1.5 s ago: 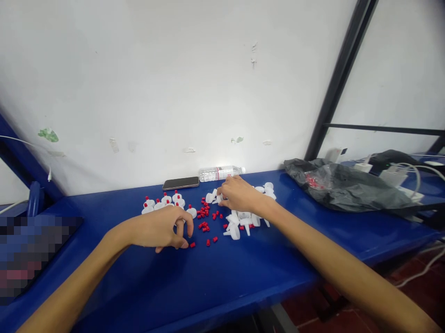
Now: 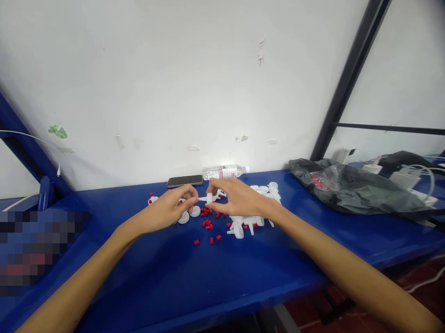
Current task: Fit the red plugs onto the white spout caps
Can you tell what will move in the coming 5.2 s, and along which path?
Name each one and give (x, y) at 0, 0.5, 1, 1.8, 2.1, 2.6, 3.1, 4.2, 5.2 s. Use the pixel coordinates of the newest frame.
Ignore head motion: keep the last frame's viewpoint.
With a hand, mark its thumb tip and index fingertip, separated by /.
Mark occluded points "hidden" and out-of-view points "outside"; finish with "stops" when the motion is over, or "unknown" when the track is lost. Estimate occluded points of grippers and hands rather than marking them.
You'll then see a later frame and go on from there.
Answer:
white spout cap: (209, 198) (206, 194) (206, 194) (193, 198) stops
white spout cap: hidden hidden hidden (213, 195) (215, 198) (213, 190) (210, 193) (204, 191) (206, 188)
small red plug: (196, 241) (196, 241) (196, 241) (196, 241) (196, 241) (199, 240) (199, 223) (197, 193) (191, 248)
left hand: (200, 198)/(197, 204) (200, 194)/(198, 208) (195, 195)/(195, 208) (190, 194)/(193, 197) (189, 191)/(193, 192) (201, 242)/(199, 243) (198, 228)/(198, 231) (204, 190)/(201, 194) (196, 247)/(197, 236)
right hand: (209, 207)/(211, 199) (207, 202)/(206, 192) (204, 202)/(207, 194) (213, 195)/(207, 195) (216, 200)/(211, 200) (212, 198)/(205, 187) (211, 199)/(199, 190) (203, 198)/(198, 187) (204, 193)/(202, 185)

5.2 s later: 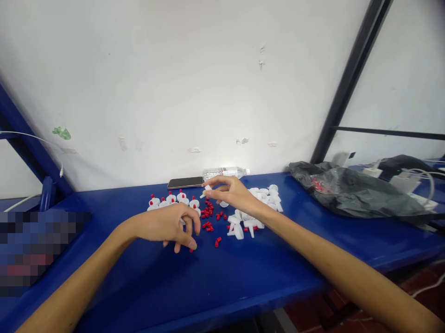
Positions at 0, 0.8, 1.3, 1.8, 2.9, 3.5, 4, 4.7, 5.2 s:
white spout cap: (207, 191) (209, 186) (206, 191) (207, 191) (206, 195) (204, 204) hidden hidden hidden
small red plug: (191, 250) (195, 187) (194, 188) (197, 189) (198, 195) hidden hidden hidden hidden
small red plug: hidden hidden hidden hidden hidden hidden hidden (207, 225) (206, 212)
left hand: (197, 249)/(197, 238) (196, 189)/(196, 189) (199, 190)/(197, 190) (200, 190)/(199, 188) (183, 200)/(198, 201) (199, 195)/(197, 203) (190, 216)/(186, 223) (206, 225)/(204, 227) (204, 217)/(203, 220)
right hand: (205, 195)/(203, 187) (206, 189)/(207, 182) (202, 199)/(204, 189) (203, 197)/(206, 188) (204, 199)/(200, 190) (214, 176)/(205, 189) (220, 192)/(218, 193) (224, 204)/(217, 201) (225, 199)/(216, 198)

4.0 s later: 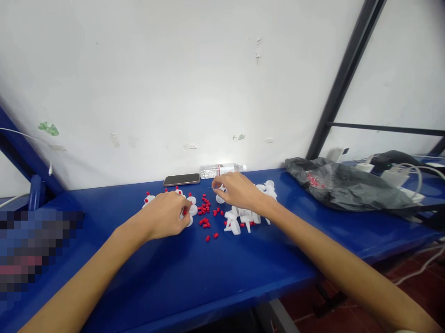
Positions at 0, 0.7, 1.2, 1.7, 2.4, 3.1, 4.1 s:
white spout cap: (220, 197) (220, 199) (219, 193) (208, 189) (202, 184) (201, 188) (200, 188)
small red plug: hidden (203, 222) (202, 209) (192, 188) (193, 182) (194, 185) (191, 188)
left hand: (186, 213)/(182, 220) (202, 221)/(200, 223) (200, 214)/(200, 217) (198, 185)/(195, 189) (193, 182)/(194, 182) (196, 184)/(196, 183) (193, 188)/(194, 199)
right hand: (216, 189)/(214, 189) (221, 200)/(213, 197) (221, 195)/(212, 195) (208, 196)/(200, 190) (204, 189)/(198, 184) (201, 195)/(198, 191) (197, 195)/(192, 181)

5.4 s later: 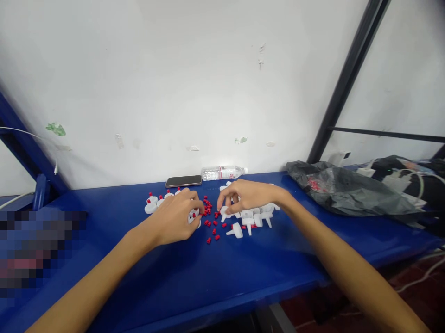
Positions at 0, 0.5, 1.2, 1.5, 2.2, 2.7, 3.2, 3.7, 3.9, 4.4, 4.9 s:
white spout cap: (225, 212) (220, 201) (212, 197) (211, 189) (208, 193) (206, 188) (187, 192) (186, 199) stops
small red plug: (208, 223) (208, 222) (205, 196) (201, 192) (200, 195) (197, 189) (190, 191) (184, 193) stops
left hand: (199, 216)/(202, 216) (206, 223)/(209, 224) (205, 198)/(208, 198) (205, 194)/(204, 195) (196, 196)/(198, 206) (195, 192)/(201, 197) (183, 189)/(184, 191) (182, 195)/(183, 200) (179, 198)/(179, 205) (183, 200)/(183, 206) (186, 196)/(187, 197)
right hand: (229, 215)/(219, 213) (224, 209)/(213, 202) (212, 207)/(210, 197) (210, 197)/(208, 187) (207, 203)/(201, 190) (204, 196)/(198, 186) (213, 181)/(207, 178) (210, 190)/(203, 188) (210, 191)/(203, 189) (212, 195)/(208, 196) (234, 224)/(221, 213)

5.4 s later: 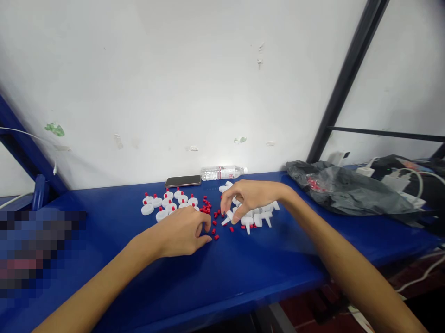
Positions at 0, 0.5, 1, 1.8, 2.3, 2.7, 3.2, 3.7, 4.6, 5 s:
white spout cap: (229, 216) (226, 217) (223, 216) (212, 199) (212, 198) (210, 193) (205, 188) (204, 193) (203, 196) (194, 179)
small red plug: (209, 238) (199, 233) (203, 224) (202, 202) (202, 201) (202, 196) (196, 190) (196, 194) (195, 197) (186, 179)
left hand: (209, 238)/(207, 238) (202, 220)/(201, 227) (202, 227)/(202, 232) (202, 205)/(203, 206) (202, 202)/(203, 204) (204, 198)/(206, 202) (193, 192)/(192, 201) (191, 195)/(191, 206) (181, 200)/(193, 203) (186, 176)/(188, 184)
right hand: (236, 225)/(225, 217) (231, 225)/(222, 216) (226, 223)/(221, 216) (213, 206)/(207, 196) (214, 204)/(208, 196) (212, 201)/(206, 190) (206, 193)/(199, 183) (204, 198)/(198, 184) (202, 200)/(199, 189) (209, 177)/(201, 174)

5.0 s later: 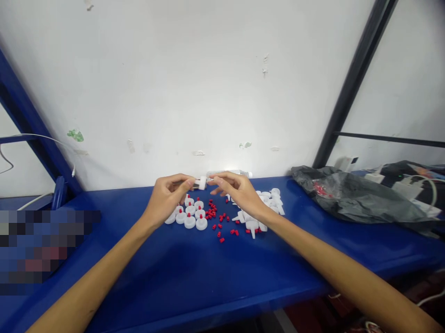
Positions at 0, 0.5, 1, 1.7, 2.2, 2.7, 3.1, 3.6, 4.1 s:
white spout cap: (202, 183) (165, 199) (165, 206) (165, 208) (165, 210) hidden hidden hidden hidden
white spout cap: (240, 217) (240, 217) (240, 217) (240, 217) (237, 215) (226, 202) (219, 203) (216, 196) (214, 191)
left hand: (195, 180)/(196, 187) (166, 191)/(155, 198) (165, 204)/(158, 210) (184, 189)/(176, 200) (216, 227)/(211, 232) (212, 206)/(214, 207) (204, 198)/(208, 196) (211, 195)/(210, 193) (210, 192)/(211, 194)
right hand: (216, 181)/(209, 178) (223, 176)/(216, 179) (220, 178)/(214, 183) (225, 198)/(219, 193) (239, 224)/(231, 215) (224, 208)/(220, 204) (221, 211)/(216, 200) (214, 202)/(214, 194) (213, 197)/(214, 189)

